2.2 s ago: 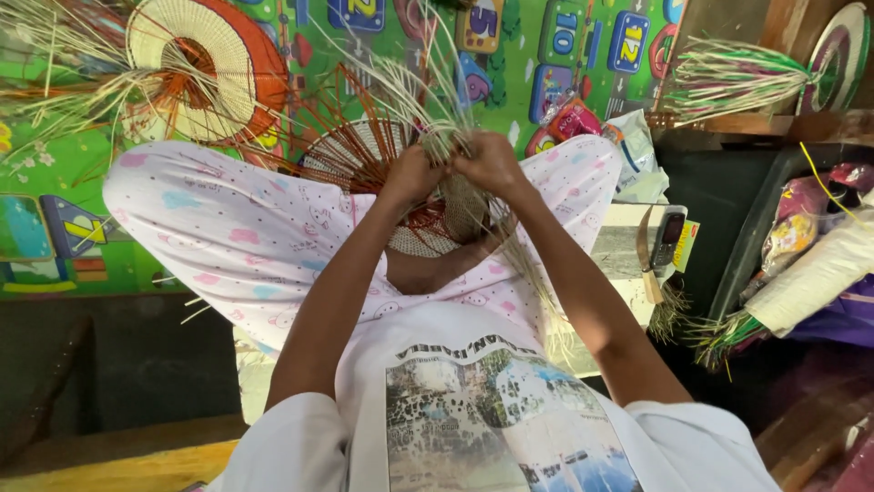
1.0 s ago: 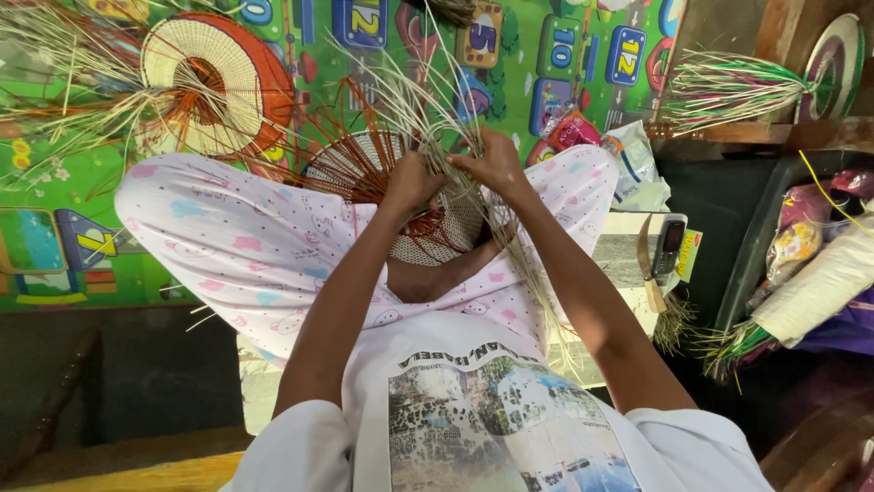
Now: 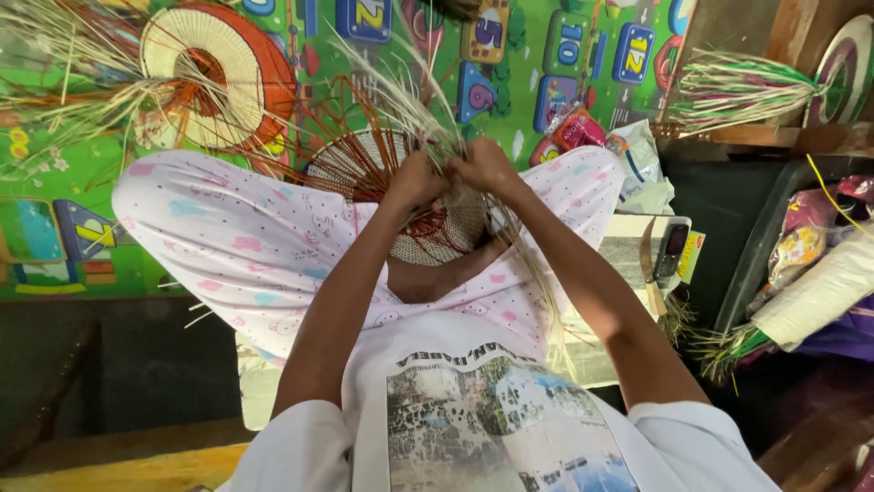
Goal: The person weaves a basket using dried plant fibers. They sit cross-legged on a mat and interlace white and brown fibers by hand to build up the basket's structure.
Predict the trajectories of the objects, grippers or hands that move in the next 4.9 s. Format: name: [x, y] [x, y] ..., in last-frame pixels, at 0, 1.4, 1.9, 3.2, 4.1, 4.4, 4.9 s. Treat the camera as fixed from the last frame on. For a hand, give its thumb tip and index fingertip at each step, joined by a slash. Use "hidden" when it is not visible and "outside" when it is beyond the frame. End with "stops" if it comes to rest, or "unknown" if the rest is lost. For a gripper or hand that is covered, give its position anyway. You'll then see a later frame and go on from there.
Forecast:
left hand: [455, 187]/[450, 180] [454, 177]/[448, 181] [450, 172]/[439, 186] [443, 179]/[438, 184] [448, 172]/[437, 179] [447, 171]/[435, 183] [443, 177]/[434, 186]
right hand: [449, 165]/[470, 175] [455, 172]/[462, 171] [447, 174]/[452, 170] [448, 164]/[457, 169] [459, 180]/[478, 188] [446, 163]/[456, 171] [437, 172]/[476, 189]

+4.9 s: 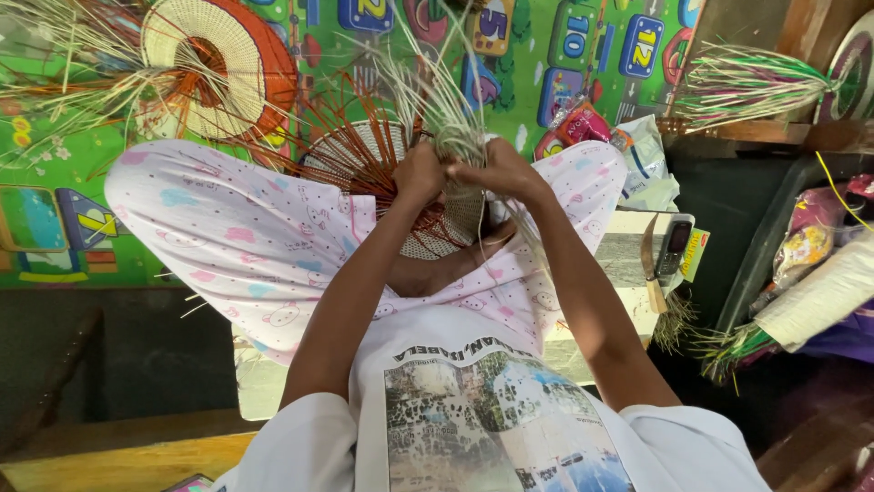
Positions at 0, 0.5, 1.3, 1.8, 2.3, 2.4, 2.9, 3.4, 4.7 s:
left hand: [447, 164]/[438, 173] [451, 155]/[442, 171] outside/[314, 15] unknown
right hand: [441, 158]/[480, 176] [453, 151]/[461, 149] [490, 201]/[504, 199] [508, 223]/[520, 220] [614, 393]/[567, 380] [592, 360]/[578, 365] [468, 160]/[466, 158] [457, 158]/[456, 155] [470, 162]/[468, 152]

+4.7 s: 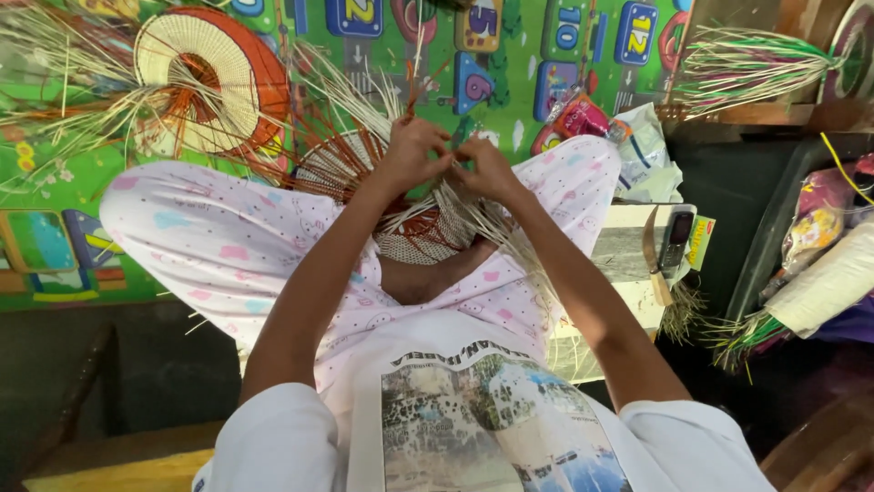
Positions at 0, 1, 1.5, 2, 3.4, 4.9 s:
small unfinished basket with long pale fibers: [459, 208] [454, 202] [452, 206] [450, 209] [442, 207] [439, 200]
left hand: [448, 160]/[441, 161] [450, 161]/[445, 155] [443, 154]/[436, 144] [439, 158]/[431, 160] [265, 143]/[267, 152] [396, 174]/[397, 173]
right hand: [454, 169]/[451, 159] [525, 66]/[508, 77] [453, 167]/[445, 167] [449, 167]/[445, 159] [415, 178]/[415, 178] [410, 170]/[411, 173]

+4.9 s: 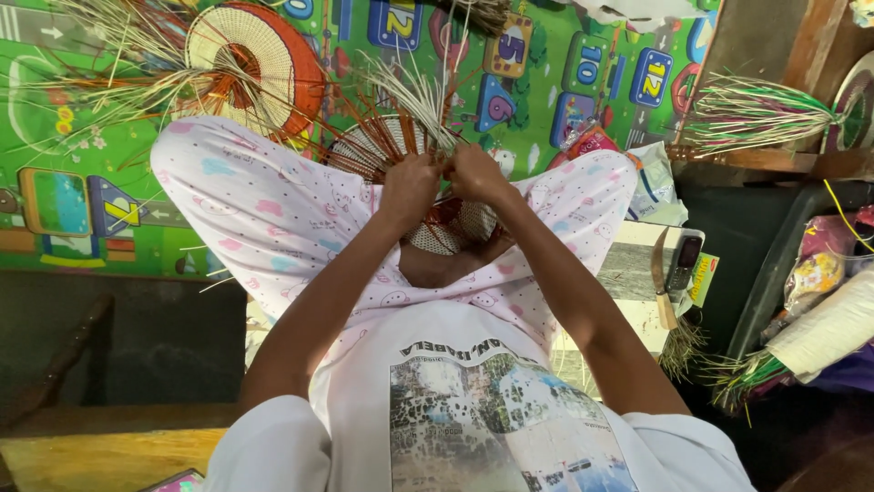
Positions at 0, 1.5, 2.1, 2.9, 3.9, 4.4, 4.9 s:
small unfinished basket with long pale fibers: [472, 206] [470, 184] [477, 184] [487, 206] [487, 214] stops
left hand: [435, 178]/[436, 177] [478, 263]/[452, 250] [468, 266]/[451, 257] [457, 201]/[454, 203] [332, 161]/[310, 169] [256, 313]/[247, 321] [424, 257]/[416, 256]
right hand: [448, 176]/[448, 180] [480, 146]/[467, 137] [494, 165]/[485, 157] [475, 178]/[474, 175] [439, 238]/[419, 219] [435, 239]/[417, 218] [491, 186]/[501, 171]

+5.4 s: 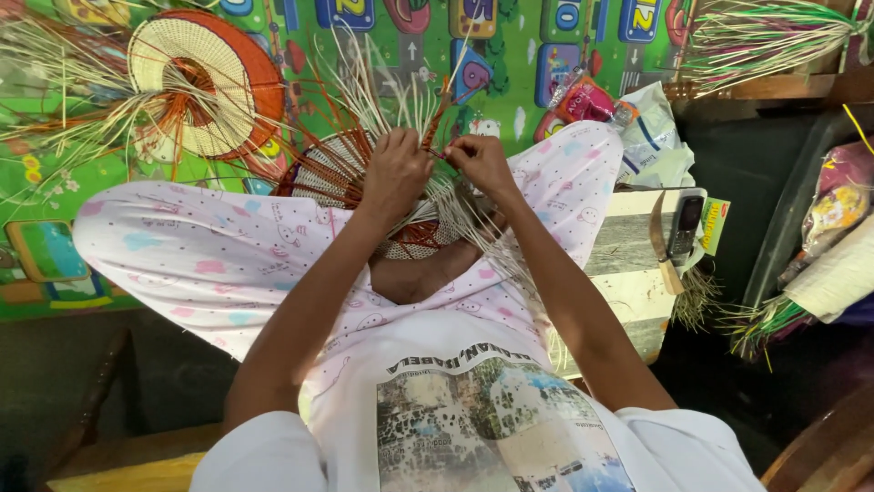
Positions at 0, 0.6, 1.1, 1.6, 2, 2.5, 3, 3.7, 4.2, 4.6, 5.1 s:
left hand: [434, 160]/[418, 164] [439, 164]/[432, 162] [437, 166]/[432, 165] [439, 167]/[434, 167] [436, 167]/[432, 170] [442, 165]/[435, 174] [441, 166]/[434, 164] [441, 166]/[434, 166] [437, 161]/[432, 162] [440, 165]/[430, 167] [444, 160]/[437, 160]

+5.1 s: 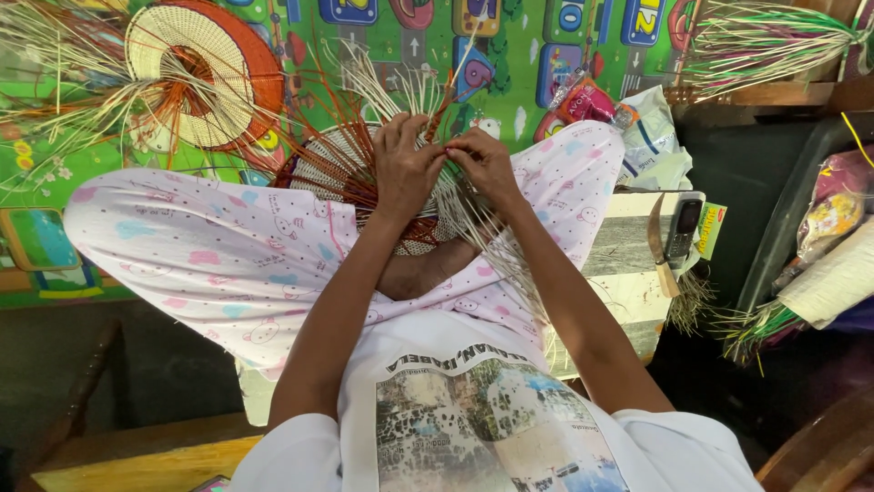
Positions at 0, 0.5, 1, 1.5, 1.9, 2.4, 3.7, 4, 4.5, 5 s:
small unfinished basket with long pale fibers: [455, 202] [455, 202] [451, 199] [452, 201] [446, 199] [444, 193] [444, 188] [444, 188] [457, 190] [457, 190]
left hand: [445, 154]/[438, 154] [447, 156]/[443, 163] [444, 167]/[443, 171] [434, 164]/[431, 163] [423, 160]/[425, 157] [398, 146]/[397, 143] [431, 146]/[426, 152] [432, 111]/[417, 119] [373, 93]/[362, 85] [395, 151]/[383, 153]
right hand: [447, 150]/[444, 145] [454, 149]/[452, 141] [446, 153]/[437, 142] [436, 137]/[444, 163] [430, 146]/[438, 145] [457, 151]/[463, 152] [446, 159]/[452, 167] [453, 167]/[459, 182] [657, 252]/[654, 266] [481, 148]/[478, 141]

